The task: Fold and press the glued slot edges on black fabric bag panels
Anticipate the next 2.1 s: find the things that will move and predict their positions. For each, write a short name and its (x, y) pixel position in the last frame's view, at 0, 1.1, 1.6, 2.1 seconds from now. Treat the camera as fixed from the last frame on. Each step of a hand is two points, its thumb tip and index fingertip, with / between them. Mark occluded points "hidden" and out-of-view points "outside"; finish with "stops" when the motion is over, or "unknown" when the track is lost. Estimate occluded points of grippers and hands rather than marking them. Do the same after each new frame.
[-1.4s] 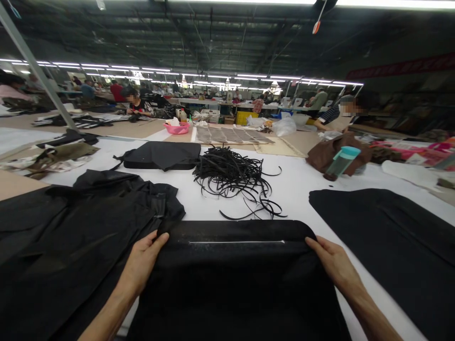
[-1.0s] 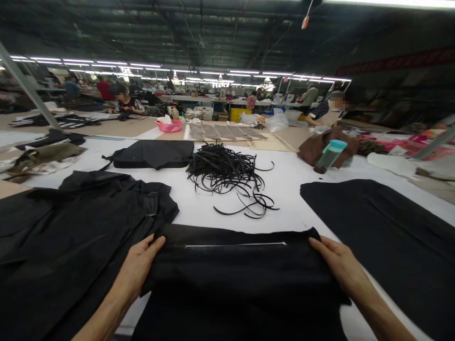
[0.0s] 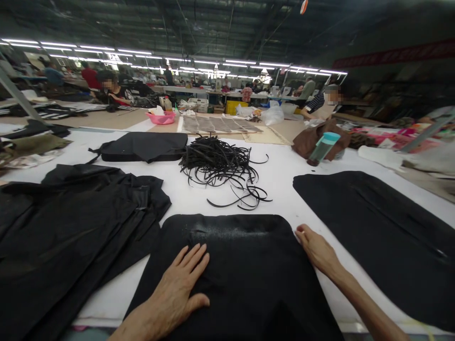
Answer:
black fabric panel with glued slot: (231, 282) (230, 309) (233, 307) (229, 282)
left hand: (210, 301)/(213, 258) outside/(196, 302) (145, 340)/(189, 324) (170, 269)/(180, 264)
right hand: (301, 232)/(300, 235) outside/(257, 322) unknown

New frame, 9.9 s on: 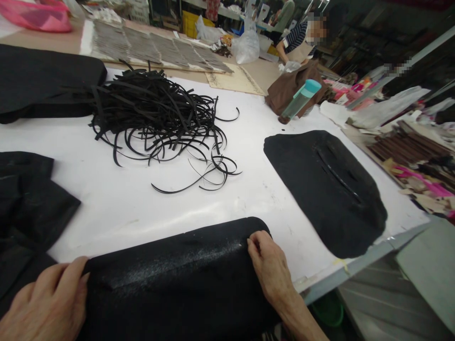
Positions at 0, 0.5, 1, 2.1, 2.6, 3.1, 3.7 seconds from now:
black fabric panel with glued slot: (181, 305) (181, 305) (198, 297) (171, 298) (170, 298) (170, 301) (190, 312)
right hand: (252, 241)/(252, 249) (243, 243)/(243, 251) (245, 242)/(242, 252) (248, 242)/(247, 248) (255, 237)/(252, 245) (247, 240)/(250, 248) (256, 231)/(256, 219)

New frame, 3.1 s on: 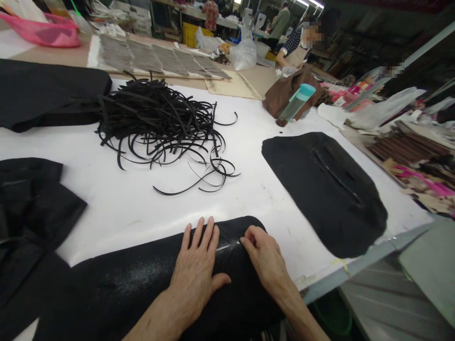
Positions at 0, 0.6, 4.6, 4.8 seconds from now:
black fabric panel with glued slot: (171, 298) (190, 308) (175, 311) (183, 300)
left hand: (223, 276)/(219, 228) (149, 257)/(161, 238) (84, 290)/(101, 270) (67, 280)/(77, 254)
right hand: (246, 240)/(249, 248) (255, 231)/(255, 219) unknown

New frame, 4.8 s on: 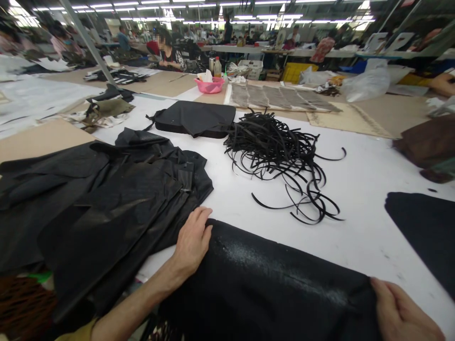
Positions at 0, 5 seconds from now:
right hand: (374, 281)/(372, 288) (357, 154)/(344, 153)

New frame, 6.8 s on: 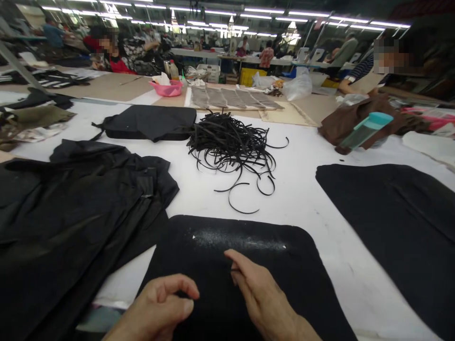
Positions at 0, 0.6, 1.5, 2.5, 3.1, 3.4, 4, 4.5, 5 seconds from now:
thin black strip: (213, 294) (206, 290) (235, 254) (231, 246) (238, 264) (240, 245) stops
right hand: (240, 274)/(227, 253) (220, 289)/(207, 270) (291, 256)/(289, 263) (288, 249)/(293, 262) (285, 251)/(292, 264) (285, 250)/(292, 265) stops

